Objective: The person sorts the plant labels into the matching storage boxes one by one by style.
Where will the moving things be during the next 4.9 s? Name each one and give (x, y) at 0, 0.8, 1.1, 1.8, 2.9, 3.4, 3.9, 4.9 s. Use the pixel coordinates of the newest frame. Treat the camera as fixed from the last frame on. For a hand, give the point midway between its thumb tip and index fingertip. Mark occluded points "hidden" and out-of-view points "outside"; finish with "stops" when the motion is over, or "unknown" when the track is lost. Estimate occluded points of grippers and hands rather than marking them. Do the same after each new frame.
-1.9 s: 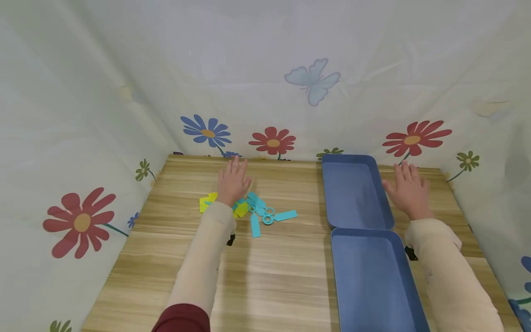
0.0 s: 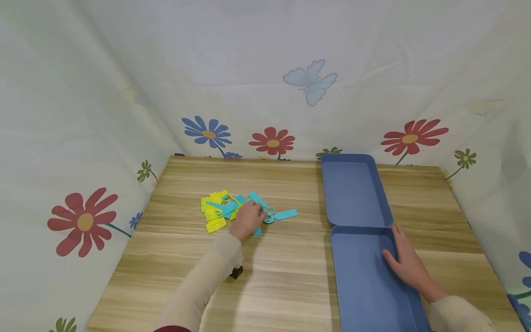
turquoise ring-top plant label: (282, 216) (282, 216) (285, 216) (297, 218) (356, 246) (365, 253) (366, 258) (374, 263)
left hand: (259, 213) (259, 218) (263, 218) (272, 217) (327, 239) (339, 243) (341, 248) (354, 250)

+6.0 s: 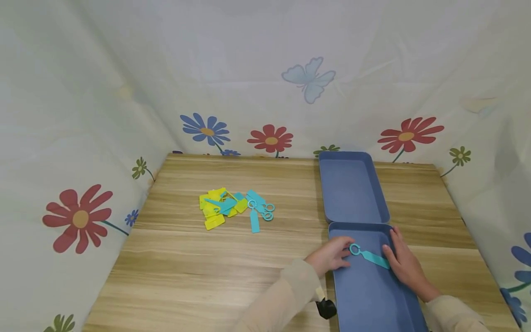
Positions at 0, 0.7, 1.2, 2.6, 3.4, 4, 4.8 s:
turquoise ring-top plant label: (254, 219) (254, 219) hidden (255, 221) (259, 224) (276, 228) (302, 238)
left hand: (347, 240) (304, 207) (272, 198) (250, 204) (251, 202) (262, 211) (287, 217)

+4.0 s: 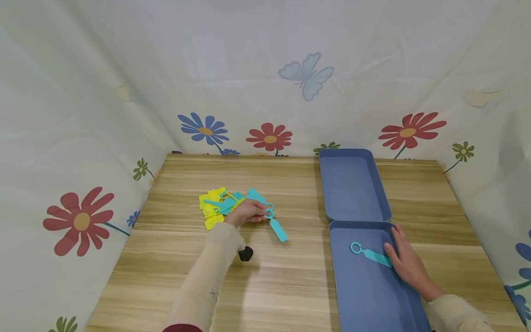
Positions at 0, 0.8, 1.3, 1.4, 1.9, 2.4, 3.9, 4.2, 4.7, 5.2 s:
turquoise ring-top plant label: (276, 228) (302, 237) (322, 246) (328, 247) (352, 259) (369, 271) (375, 295) stops
left hand: (262, 210) (287, 216) (306, 223) (310, 225) (329, 236) (344, 247) (356, 269) (357, 264) (356, 248) (326, 211)

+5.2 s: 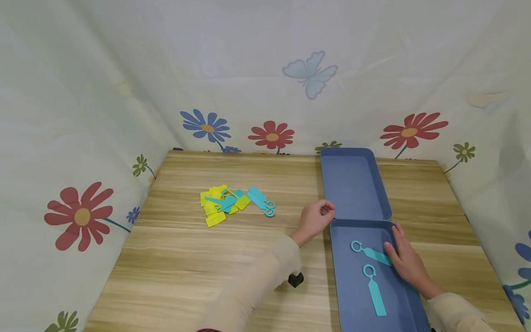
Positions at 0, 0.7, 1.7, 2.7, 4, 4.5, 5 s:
turquoise ring-top plant label: (261, 196) (261, 196) (261, 196) (261, 196) (278, 194) (292, 211) (317, 220)
left hand: (327, 210) (277, 191) (265, 200) (272, 206) (274, 184) (276, 190) (295, 202)

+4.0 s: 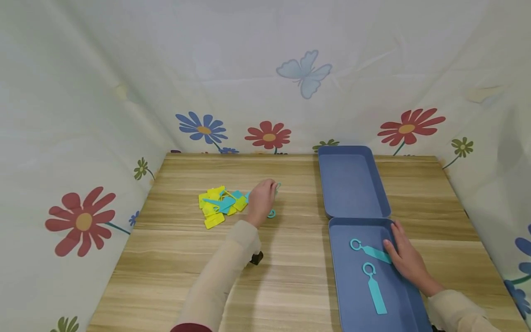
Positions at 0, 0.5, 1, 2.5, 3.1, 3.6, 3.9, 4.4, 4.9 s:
turquoise ring-top plant label: (275, 195) (290, 211) (314, 220) (361, 282) (355, 289) (351, 296) stops
left hand: (271, 184) (274, 190) (293, 202) (349, 253) (347, 261) (346, 264) (345, 264) (355, 256) (348, 233)

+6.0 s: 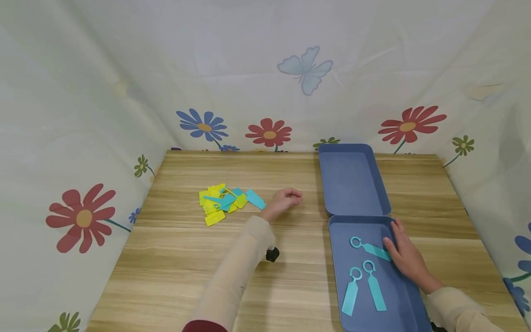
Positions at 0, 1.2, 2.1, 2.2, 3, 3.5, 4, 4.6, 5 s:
left hand: (296, 196) (269, 204) (268, 211) (268, 210) (266, 213) (265, 212) (263, 209) (259, 205) (254, 203)

